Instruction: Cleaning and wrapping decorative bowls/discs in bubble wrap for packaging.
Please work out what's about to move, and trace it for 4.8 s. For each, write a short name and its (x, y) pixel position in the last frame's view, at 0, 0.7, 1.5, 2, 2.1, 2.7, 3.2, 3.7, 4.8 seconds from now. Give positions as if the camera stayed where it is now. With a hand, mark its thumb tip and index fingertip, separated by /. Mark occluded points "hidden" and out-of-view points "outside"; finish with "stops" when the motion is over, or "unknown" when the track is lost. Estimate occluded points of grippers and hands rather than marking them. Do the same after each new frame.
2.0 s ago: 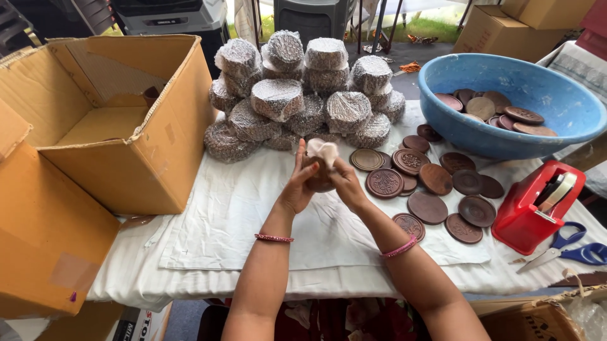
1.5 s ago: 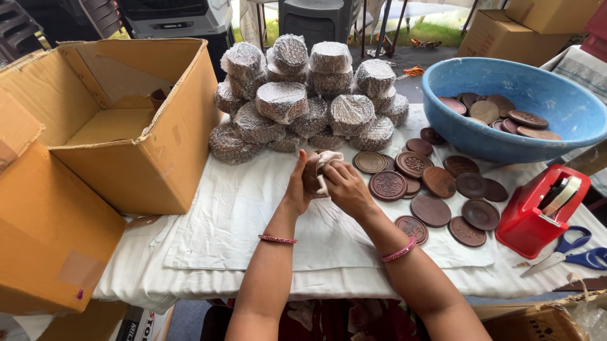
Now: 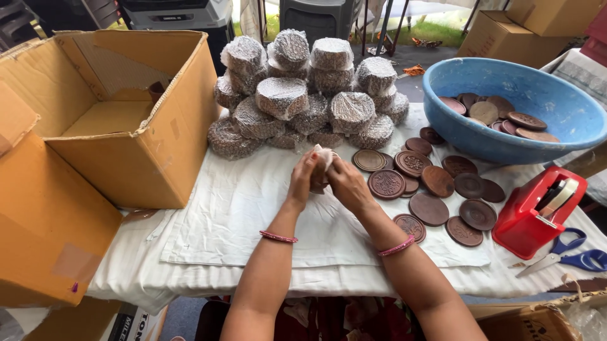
brown wooden coaster holder: (318, 173) (322, 172) (328, 177) (323, 165) (330, 171) (324, 167) (316, 175) (326, 167) (319, 166)
small white wiping cloth: (323, 160) (331, 175) (334, 147) (342, 144) (331, 140) (336, 144) (325, 155) (328, 186) (323, 183)
left hand: (312, 154)/(322, 150) (320, 159)/(319, 143) (328, 161)/(330, 150) (310, 154)/(310, 139) (325, 159)/(324, 145) (324, 159)/(306, 138) (305, 150)/(326, 157) (320, 160)/(316, 142) (308, 151)/(326, 143)
right hand: (327, 177)/(323, 169) (338, 156)/(321, 159) (341, 167)/(341, 149) (339, 162)/(349, 143) (340, 164)/(340, 144) (344, 154)/(330, 149) (329, 177)/(324, 169) (326, 185)/(326, 180) (327, 178)/(322, 166)

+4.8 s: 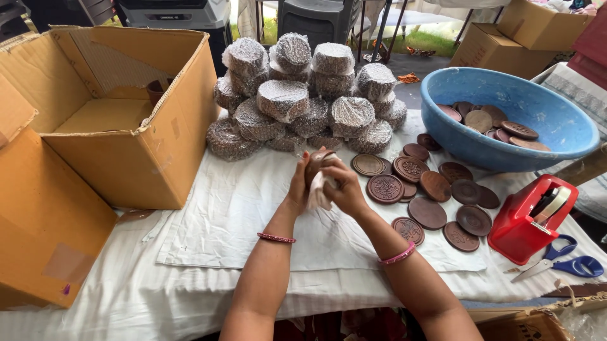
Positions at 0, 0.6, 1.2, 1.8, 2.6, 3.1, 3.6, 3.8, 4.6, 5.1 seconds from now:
brown wooden coaster holder: (315, 170) (321, 169) (326, 174) (327, 174) (319, 171) (306, 169) (316, 170) (310, 163) (315, 172) (319, 176)
small white wiping cloth: (320, 187) (317, 185) (339, 166) (341, 164) (327, 165) (329, 155) (327, 159) (333, 190) (334, 145) (334, 156)
left hand: (305, 154)/(322, 147) (306, 162)/(332, 161) (321, 162)/(323, 146) (322, 164)/(328, 149) (309, 158)/(329, 156) (294, 155)/(311, 158) (308, 160)/(316, 149) (307, 160)/(301, 143) (311, 160)/(307, 147) (325, 171)/(317, 152)
right hand: (323, 181)/(319, 170) (321, 182)/(318, 171) (335, 168)/(331, 158) (337, 168)/(334, 159) (328, 174)/(323, 164) (332, 170)/(327, 156) (327, 179)/(320, 161) (336, 175)/(338, 172) (331, 169)/(334, 146) (332, 166)/(334, 152)

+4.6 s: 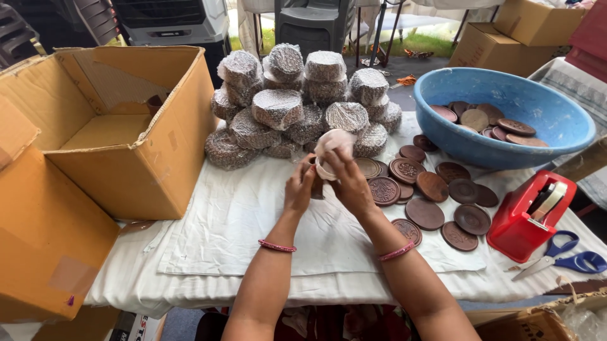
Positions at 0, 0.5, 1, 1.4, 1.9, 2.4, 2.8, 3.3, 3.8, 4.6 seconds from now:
brown wooden coaster holder: (316, 177) (321, 181) (325, 192) (324, 182) (327, 182) (325, 186) (325, 183) (318, 189) (324, 179) (317, 181)
small white wiping cloth: (333, 150) (335, 161) (321, 161) (344, 167) (347, 178) (345, 172) (337, 170) (321, 166) (340, 156) (328, 161)
left hand: (311, 165)/(307, 153) (326, 176)/(318, 157) (325, 191)/(322, 167) (321, 184)/(321, 159) (328, 183)/(324, 161) (326, 188)/(326, 167) (329, 196)/(325, 162) (334, 193)/(328, 169) (326, 180)/(313, 161) (327, 184)/(312, 163)
right hand: (331, 173)/(332, 151) (333, 171)/(335, 157) (331, 180)/(322, 167) (342, 172)/(348, 155) (341, 184)/(345, 174) (341, 180)/(339, 166) (341, 174)/(337, 161) (331, 179)/(321, 166) (336, 173)/(336, 161) (338, 179)/(335, 153)

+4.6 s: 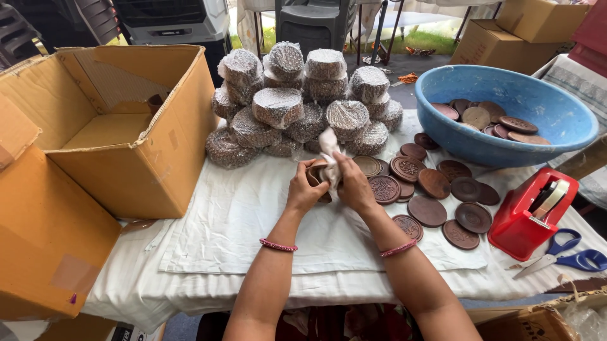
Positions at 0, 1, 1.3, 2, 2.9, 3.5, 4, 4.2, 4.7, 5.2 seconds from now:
brown wooden coaster holder: (319, 178) (328, 183) (329, 192) (330, 191) (324, 180) (323, 177) (318, 179) (319, 175) (325, 180) (327, 181)
small white wiping cloth: (330, 158) (333, 160) (319, 164) (321, 164) (338, 171) (339, 173) (338, 164) (330, 170) (334, 177) (335, 170)
left hand: (329, 182)/(314, 161) (324, 191)/(323, 169) (326, 191)/(323, 177) (323, 189)/(321, 182) (333, 185)/(320, 155) (336, 185)/(319, 157) (324, 177)/(316, 158) (321, 175)/(313, 156) (325, 186)/(324, 160) (321, 179)/(318, 162)
right hand: (340, 176)/(337, 150) (344, 170)/(338, 158) (329, 179)/(325, 162) (333, 176)/(325, 164) (338, 170)/(343, 161) (340, 173)/(342, 167) (342, 167)/(342, 164) (330, 181)/(335, 159) (342, 180)/(344, 168) (343, 175)/(345, 164)

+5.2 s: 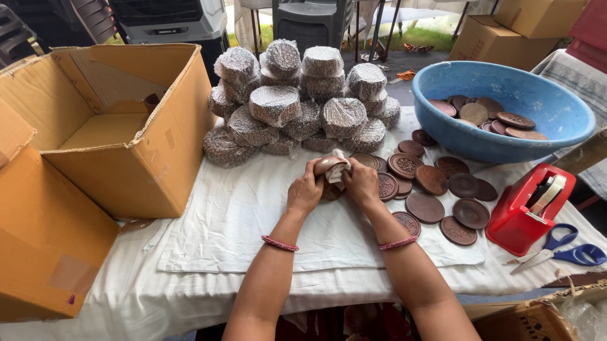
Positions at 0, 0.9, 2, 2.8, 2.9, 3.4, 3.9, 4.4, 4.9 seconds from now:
brown wooden coaster holder: (327, 178) (329, 188) (328, 176) (316, 168) (319, 169) (323, 173) (326, 176) (328, 186) (327, 188)
small white wiping cloth: (336, 167) (319, 159) (335, 166) (326, 168) (328, 176) (332, 166) (334, 170) (323, 155) (321, 156)
left hand: (322, 176)/(318, 159) (322, 181)/(319, 167) (323, 178)/(316, 157) (314, 172)/(306, 153) (315, 173)/(305, 152) (325, 178)/(315, 156) (322, 183)/(320, 156) (318, 176)/(319, 166) (315, 177)/(316, 167)
right hand: (343, 172)/(345, 161) (331, 170)/(324, 160) (344, 171)/(345, 156) (333, 173)/(332, 154) (332, 177)/(331, 163) (335, 171)/(336, 155) (339, 170)/(339, 154) (332, 170)/(324, 155) (328, 170)/(322, 156)

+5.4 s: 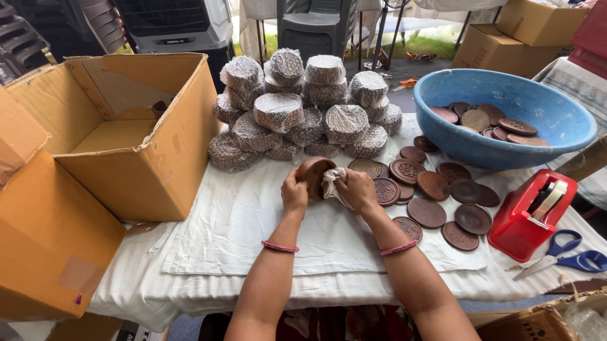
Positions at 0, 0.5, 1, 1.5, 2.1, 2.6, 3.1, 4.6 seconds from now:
small white wiping cloth: (333, 183) (331, 161) (333, 156) (342, 176) (318, 172) (325, 180) (318, 172) (318, 175)
left hand: (304, 183)/(307, 169) (332, 187)/(323, 160) (336, 185)/(324, 157) (334, 182)/(320, 156) (314, 168)/(311, 157) (323, 175)/(313, 155) (315, 172)/(316, 160) (316, 172)/(312, 155)
right hand: (333, 178)/(339, 178) (341, 175)/(336, 161) (342, 175)/(342, 158) (341, 176)/(347, 173) (328, 193)/(316, 180) (332, 189)/(330, 175) (327, 182)/(321, 168) (323, 180)/(320, 168)

